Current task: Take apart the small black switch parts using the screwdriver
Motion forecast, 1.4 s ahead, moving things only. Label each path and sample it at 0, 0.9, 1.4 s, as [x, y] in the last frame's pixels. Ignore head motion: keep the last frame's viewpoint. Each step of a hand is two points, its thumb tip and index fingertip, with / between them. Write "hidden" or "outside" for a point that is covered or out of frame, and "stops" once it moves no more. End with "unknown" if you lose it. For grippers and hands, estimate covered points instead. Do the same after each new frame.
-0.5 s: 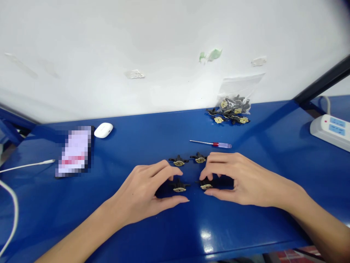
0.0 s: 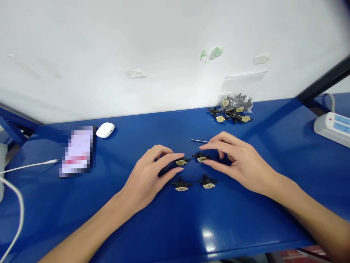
left hand: [179, 167]/[183, 156] [183, 184]/[181, 169] [184, 190]/[186, 183]
right hand: [207, 160]/[201, 152] [208, 162]/[203, 156] [208, 188]/[204, 186]

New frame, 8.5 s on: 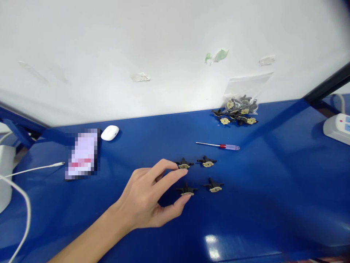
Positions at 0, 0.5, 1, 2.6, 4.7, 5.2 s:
left hand: [187, 192]/[187, 173] [183, 182]/[186, 168] [168, 166]/[166, 178] unknown

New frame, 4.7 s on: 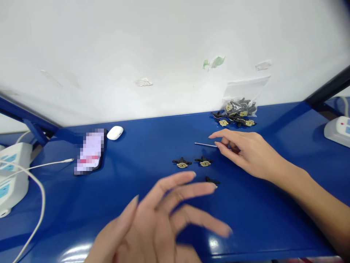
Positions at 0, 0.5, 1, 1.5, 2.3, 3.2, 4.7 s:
right hand: [219, 145]/[211, 140] [216, 145]/[209, 141] [215, 146]/[208, 144] [211, 152]/[203, 150] [206, 159]/[201, 155] [204, 163]/[198, 162] [204, 163]/[198, 159]

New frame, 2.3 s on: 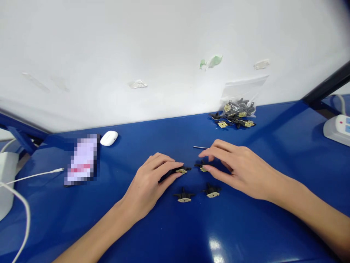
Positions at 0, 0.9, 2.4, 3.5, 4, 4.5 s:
left hand: [179, 173]/[184, 166] [180, 174]/[183, 165] [190, 202]/[191, 196] [188, 202]/[188, 195] stops
right hand: [207, 165]/[201, 161] [205, 169]/[198, 167] [205, 169]/[198, 164] [205, 167]/[199, 164] [205, 168]/[200, 163] [206, 166]/[200, 160]

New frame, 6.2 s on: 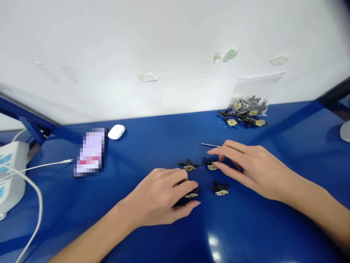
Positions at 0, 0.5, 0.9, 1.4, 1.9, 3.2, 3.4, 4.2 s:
left hand: [197, 200]/[197, 189] [198, 201]/[197, 190] [197, 199]/[198, 189] [196, 195]/[199, 188] [198, 197]/[199, 185] [186, 171]/[190, 159] [186, 172]/[190, 160] [185, 171]/[192, 161]
right hand: [218, 164]/[209, 156] [218, 164]/[209, 156] [218, 163]/[209, 155] [219, 162]/[210, 155] [216, 169]/[208, 160] [212, 168]/[204, 162] stops

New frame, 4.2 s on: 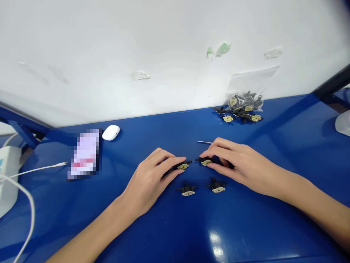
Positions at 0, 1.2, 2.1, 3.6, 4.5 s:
left hand: [181, 170]/[187, 160] [193, 198]/[192, 175] [189, 194]/[193, 189] [181, 167]/[183, 157] [193, 192]/[191, 177]
right hand: [209, 164]/[201, 161] [219, 194]/[216, 183] [211, 189]/[208, 187] [209, 164]/[203, 160] [213, 177]/[207, 169]

